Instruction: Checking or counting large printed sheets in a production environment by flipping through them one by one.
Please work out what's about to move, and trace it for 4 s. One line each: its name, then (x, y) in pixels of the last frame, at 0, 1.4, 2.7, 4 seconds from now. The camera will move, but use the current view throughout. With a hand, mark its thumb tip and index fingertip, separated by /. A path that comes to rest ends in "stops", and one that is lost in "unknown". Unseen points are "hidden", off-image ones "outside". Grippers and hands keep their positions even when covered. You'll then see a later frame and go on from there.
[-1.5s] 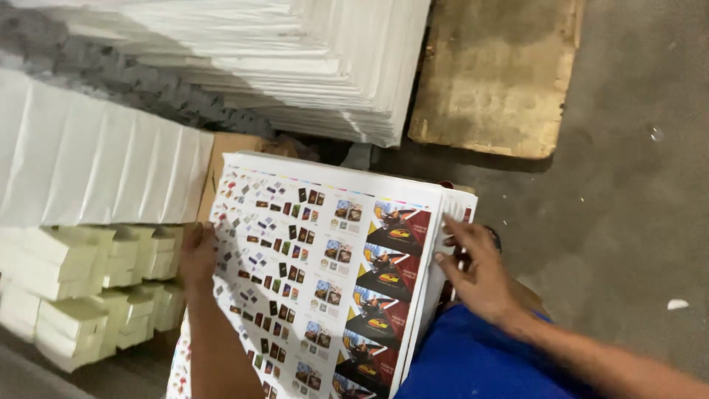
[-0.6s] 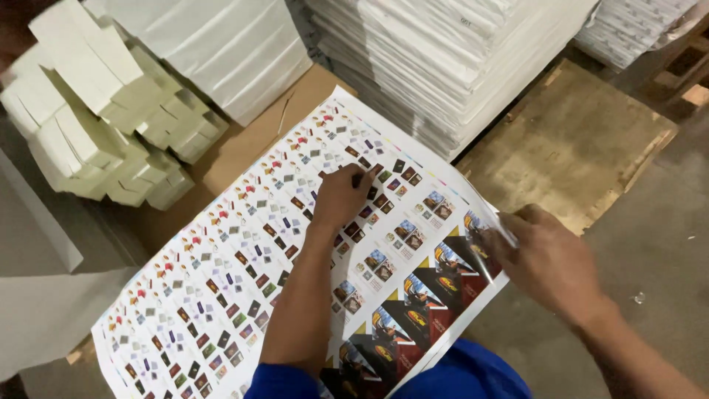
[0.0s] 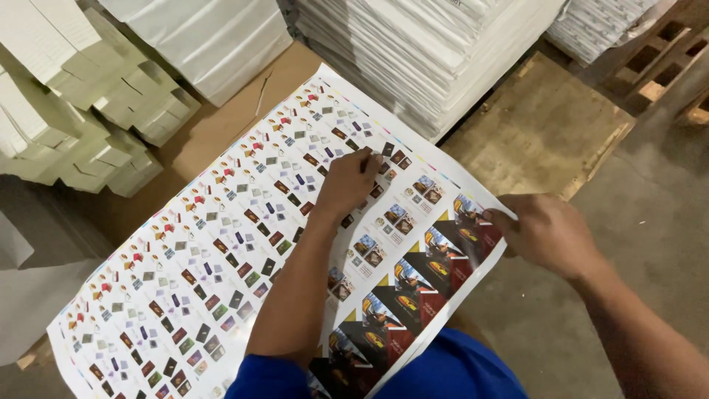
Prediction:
stack of large printed sheets: (277, 255) (283, 261) (260, 263) (250, 277)
left hand: (375, 159)/(372, 168) (373, 163)/(367, 175) (360, 156)/(364, 176) (373, 162)/(364, 188)
right hand: (496, 218)/(500, 220) (470, 280)/(454, 251) (463, 272)/(457, 248) (473, 266)/(464, 245)

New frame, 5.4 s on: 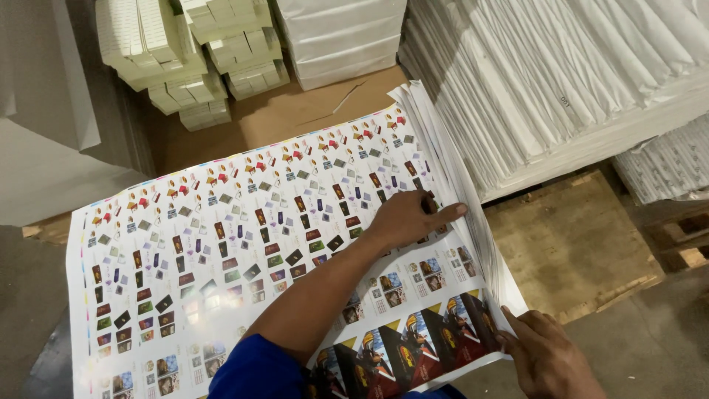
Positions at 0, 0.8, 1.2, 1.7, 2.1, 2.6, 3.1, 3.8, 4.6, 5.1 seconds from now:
stack of large printed sheets: (282, 266) (283, 266) (291, 267) (302, 263) (312, 258) (313, 259) (304, 258) stops
left hand: (463, 210)/(424, 233) (457, 214)/(422, 181) (455, 222)/(458, 194) (439, 198)/(440, 207) (447, 197)/(430, 218) (455, 204)/(432, 218) (454, 207)/(429, 220) (443, 213)/(431, 171) (453, 198)/(433, 214) (457, 205)/(432, 213)
right hand: (508, 339)/(503, 321) (507, 339)/(503, 315) (505, 344)/(504, 318) (516, 326)/(524, 340) (480, 353)/(486, 322) (486, 352)/(489, 325) stops

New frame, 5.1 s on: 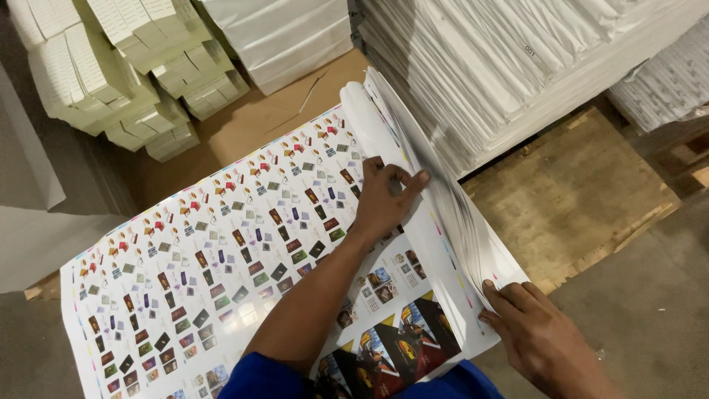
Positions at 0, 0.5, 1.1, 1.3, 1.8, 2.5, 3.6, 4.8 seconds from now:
stack of large printed sheets: (288, 266) (282, 271) (287, 263) (291, 263) (285, 266) (275, 276) (280, 269) (283, 267)
left hand: (426, 179)/(406, 192) (424, 195)/(421, 180) (415, 169)/(414, 193) (433, 183)/(413, 198) (434, 187)/(413, 195) (433, 185)/(410, 196) (429, 188)/(408, 192) (437, 189)/(421, 193)
right hand: (487, 321)/(484, 289) (512, 289)/(525, 302) (491, 320)/(482, 297) (494, 323)/(484, 305) (497, 321)/(491, 308) (497, 318)/(493, 293) (499, 313)/(492, 284) (484, 314)/(484, 287)

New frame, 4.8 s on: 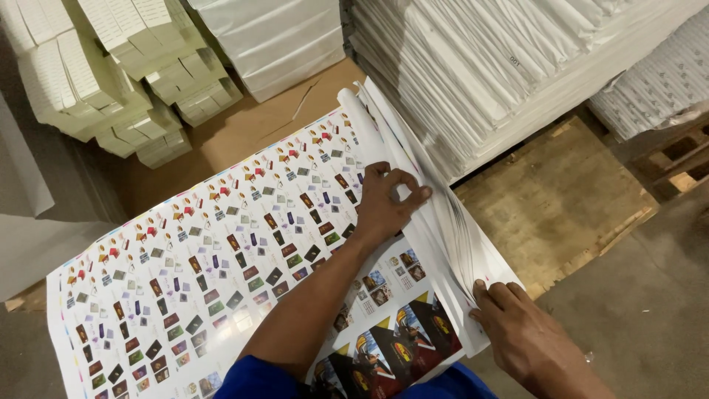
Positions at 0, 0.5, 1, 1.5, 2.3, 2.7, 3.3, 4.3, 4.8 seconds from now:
left hand: (429, 193)/(413, 197) (423, 191)/(416, 188) (410, 200)/(397, 163) (391, 179)/(405, 198) (413, 180)/(400, 204) (414, 182)/(400, 204) (413, 183)/(396, 202) (421, 186)/(407, 179) (416, 190)/(398, 168)
right hand: (476, 316)/(477, 290) (473, 316)/(474, 288) (488, 297)/(511, 306) (499, 309)/(491, 285) (490, 322)/(474, 291) stops

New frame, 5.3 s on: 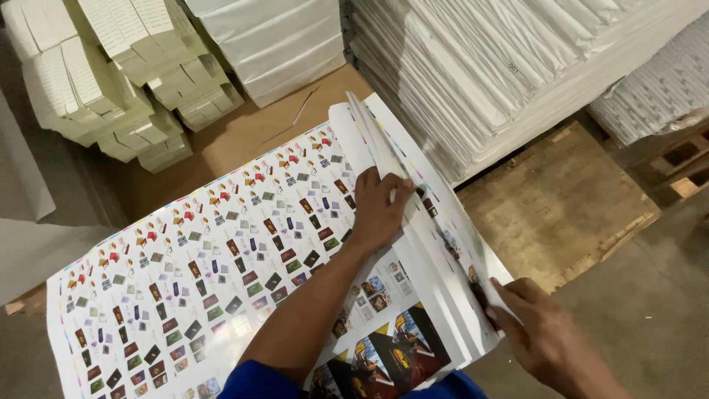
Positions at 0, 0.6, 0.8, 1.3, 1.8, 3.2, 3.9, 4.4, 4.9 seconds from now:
left hand: (407, 186)/(408, 193) (419, 188)/(401, 200) (419, 188)/(399, 199) (418, 189)/(400, 199) (410, 194)/(394, 188) (419, 189)/(399, 206) (408, 193)/(394, 205) (398, 198)/(406, 178) (416, 188)/(398, 203)
right hand: (495, 312)/(491, 297) (487, 327)/(475, 295) (489, 325)/(477, 295) (488, 324)/(475, 295) (483, 329)/(472, 296) (490, 329)/(477, 296) (486, 331)/(469, 300) (500, 313)/(496, 310) (488, 332)/(473, 301)

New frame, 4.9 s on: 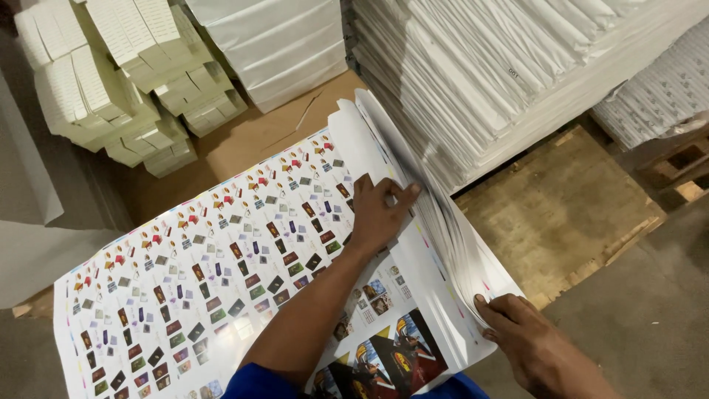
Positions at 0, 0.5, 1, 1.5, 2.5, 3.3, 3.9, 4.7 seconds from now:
left hand: (418, 190)/(399, 206) (418, 191)/(397, 205) (412, 194)/(396, 204) (403, 200)/(415, 186) (416, 188)/(396, 206) (406, 195)/(391, 205) (399, 197)/(409, 184) (414, 186)/(397, 206)
right hand: (490, 333)/(475, 302) (496, 332)/(478, 303) (488, 333)/(474, 301) (504, 313)/(506, 305) (495, 332)/(477, 307) (483, 334)/(468, 308) (503, 315)/(504, 295) (497, 333)/(476, 305)

